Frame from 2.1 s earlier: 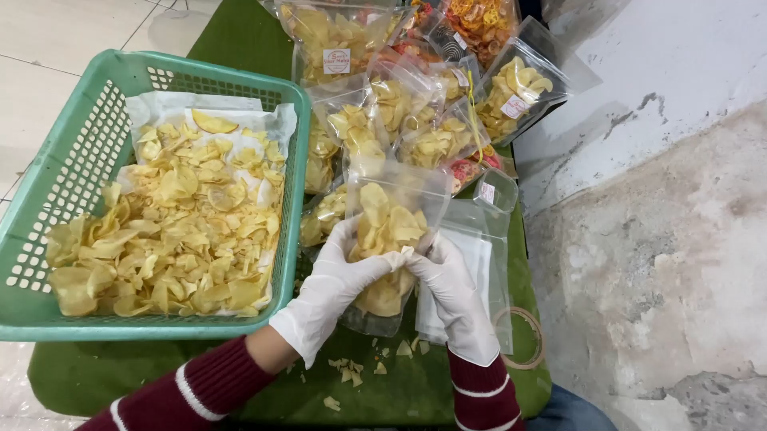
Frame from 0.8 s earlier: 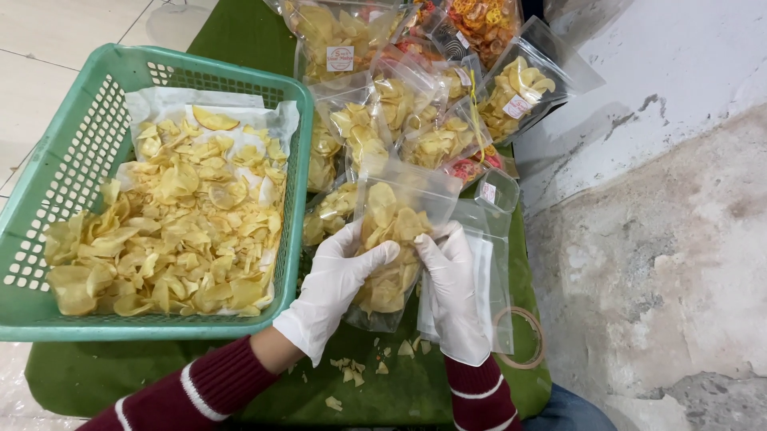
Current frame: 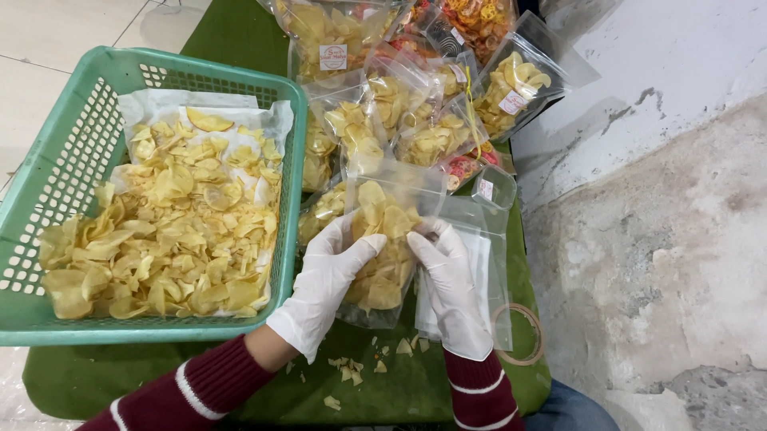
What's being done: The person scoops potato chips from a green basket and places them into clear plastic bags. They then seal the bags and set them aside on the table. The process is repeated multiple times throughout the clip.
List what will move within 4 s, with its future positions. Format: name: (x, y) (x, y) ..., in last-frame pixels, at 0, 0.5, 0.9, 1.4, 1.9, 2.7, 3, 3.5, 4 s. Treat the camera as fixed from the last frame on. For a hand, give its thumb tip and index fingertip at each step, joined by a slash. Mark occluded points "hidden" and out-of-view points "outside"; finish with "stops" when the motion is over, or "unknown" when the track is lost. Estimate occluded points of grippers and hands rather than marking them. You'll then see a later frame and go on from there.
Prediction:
clear bag filled with potato chips: (385, 242) (384, 243) (379, 238) (375, 204) (408, 109) (407, 102) stops
clear plastic zip pouch: (465, 268) (465, 268) (465, 268) (465, 268) (465, 268) (465, 268) (461, 271) (460, 263) (441, 297)
left hand: (393, 229)/(381, 205) (398, 236)/(378, 198) (379, 220)/(372, 199) (387, 237)/(352, 201) (381, 226)/(346, 209) (378, 238)/(357, 219) (383, 241)/(362, 222) (382, 232)/(377, 216) (419, 275)/(424, 264)
right hand: (407, 234)/(414, 223) (395, 245)/(412, 215) (367, 296)/(381, 222) (377, 298)/(392, 220) (428, 153)/(440, 132) (458, 176)/(462, 163) (456, 254)/(461, 221) (490, 215)/(495, 205) (466, 241)/(468, 226)

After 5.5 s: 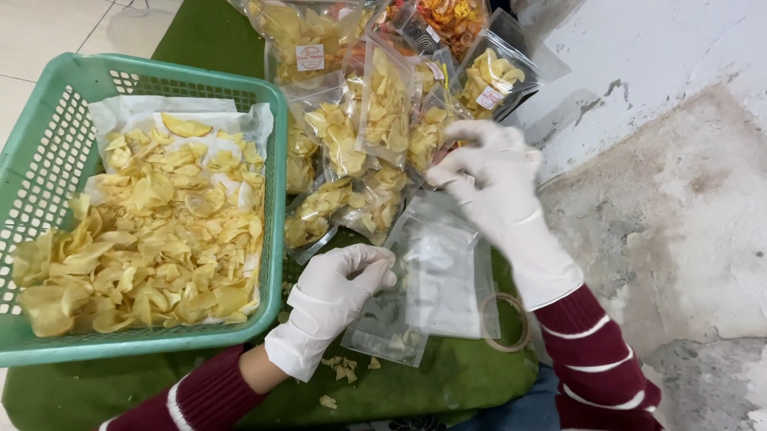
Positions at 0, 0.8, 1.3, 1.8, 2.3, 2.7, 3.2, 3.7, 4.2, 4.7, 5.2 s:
clear plastic zip pouch: (407, 281) (403, 270) (391, 249) (377, 189) (325, 182) (323, 189) (324, 192) (323, 194) (324, 197) (351, 191) (351, 197)
left hand: (385, 265)/(395, 259) (378, 247)/(383, 248) (367, 239)/(372, 241) (353, 218)/(323, 170) (372, 243)/(351, 199) (364, 234)/(365, 222) (361, 227)/(367, 222) (357, 229)/(366, 228) (363, 241)/(368, 244) (351, 232)/(357, 243) (311, 231)/(325, 254)
right hand: (427, 177)/(434, 188) (554, 175)/(570, 202) (507, 189)/(507, 113) (441, 149)/(443, 156) (366, 225)/(376, 235) (354, 223)/(372, 215) (363, 220)/(379, 214) (350, 218)/(370, 213) (351, 235)/(372, 222) (379, 230)/(376, 231) (400, 233)/(399, 241)

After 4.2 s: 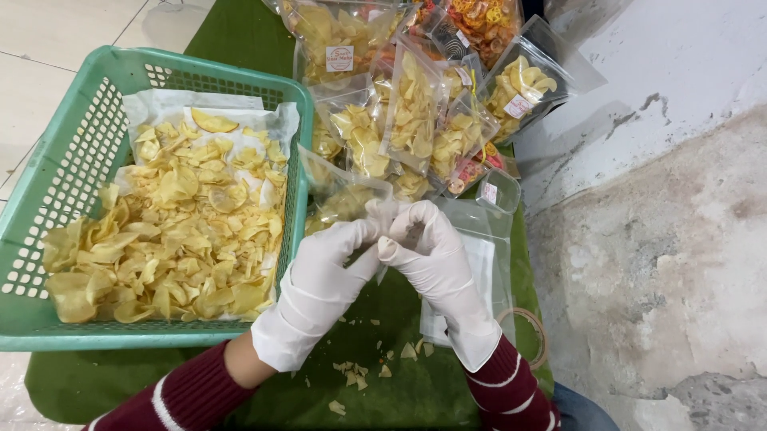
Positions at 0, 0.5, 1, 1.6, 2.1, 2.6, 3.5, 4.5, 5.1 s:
clear plastic zip pouch: (350, 204) (377, 198) (378, 205) (380, 225) (389, 233) (397, 242) (370, 276) (369, 293) (369, 305)
left hand: (382, 247)/(386, 250) (370, 236)/(374, 248) (329, 234)/(342, 258) (354, 233)/(349, 251) (355, 236)/(344, 257) (424, 309)/(362, 170) (408, 240)/(410, 207) (375, 255)/(406, 243) (406, 278)/(447, 236)
right hand: (370, 240)/(392, 228) (399, 236)/(395, 237) (419, 241)/(418, 249) (357, 277)/(384, 186) (364, 243)/(402, 182) (384, 276)/(423, 171) (391, 240)/(409, 219) (415, 252)/(424, 258) (401, 282)/(404, 290)

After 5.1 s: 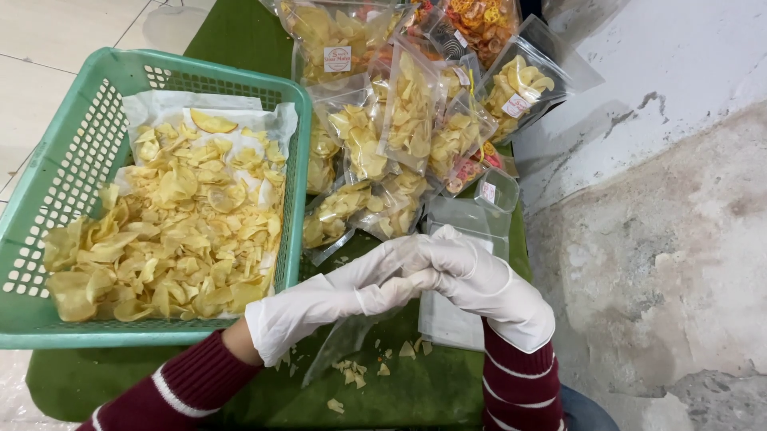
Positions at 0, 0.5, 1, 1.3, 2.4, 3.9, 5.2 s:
clear plastic zip pouch: (366, 305) (367, 313) (374, 315) (389, 308) (356, 265) (388, 260) (385, 251)
left hand: (402, 279)/(443, 237) (420, 308)/(448, 245) (426, 327)/(434, 256) (429, 338)/(427, 241) (377, 247)/(358, 208) (402, 277)/(393, 215) (190, 255)/(193, 240)
right hand: (397, 283)/(401, 291) (403, 320)/(400, 303) (423, 331)/(399, 317) (427, 308)/(423, 286) (373, 343)/(377, 198) (388, 282)/(381, 190) (369, 270)/(365, 202)

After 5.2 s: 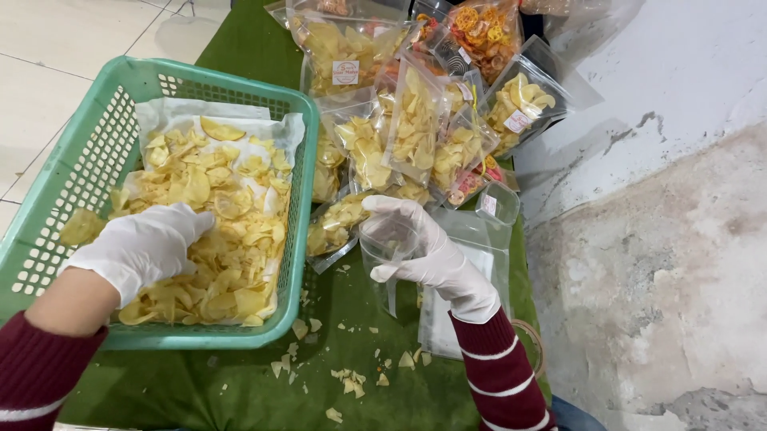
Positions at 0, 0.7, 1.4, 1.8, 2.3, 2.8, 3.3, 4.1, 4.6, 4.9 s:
handful of potato chips: (204, 242) (360, 192) hidden hidden hidden hidden hidden hidden hidden hidden
handful of potato chips: hidden hidden hidden (210, 185) (217, 154) (407, 186) (398, 210) hidden hidden hidden
left hand: (196, 255)/(199, 241) (359, 199)/(364, 203) (259, 182)/(251, 165) (215, 205)/(201, 164) (224, 144)/(220, 129) (413, 167)/(414, 145) (411, 199)/(406, 180) (364, 149)/(365, 131) (220, 211)/(228, 160) (225, 184)/(226, 167)
right hand: (373, 274)/(370, 208) (371, 269)/(374, 202) (369, 268)/(374, 191) (368, 270)/(373, 192) (372, 264)/(376, 193) (379, 262)/(384, 200) (372, 266)/(385, 200) (375, 258)/(387, 187) (373, 260)/(382, 187) (372, 259)/(380, 187)

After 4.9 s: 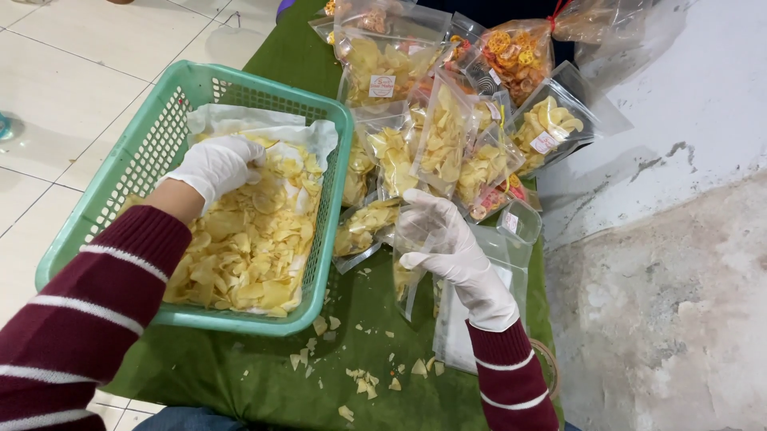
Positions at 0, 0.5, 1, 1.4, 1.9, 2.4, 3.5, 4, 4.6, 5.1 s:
handful of potato chips: (256, 168) (267, 132) (427, 217) hidden hidden hidden hidden hidden hidden hidden
handful of potato chips: hidden hidden hidden hidden (194, 252) (272, 177) hidden hidden hidden hidden
handful of potato chips: hidden hidden hidden hidden hidden hidden hidden hidden (251, 239) (365, 200)
left hand: (261, 182)/(263, 167) (276, 131)/(272, 126) (424, 214)/(435, 205) (262, 228)/(265, 193) (181, 285)/(209, 229) (270, 185)/(259, 173) (232, 305)/(265, 247) (260, 245)/(261, 233) (256, 239)/(261, 219) (360, 215)/(375, 196)

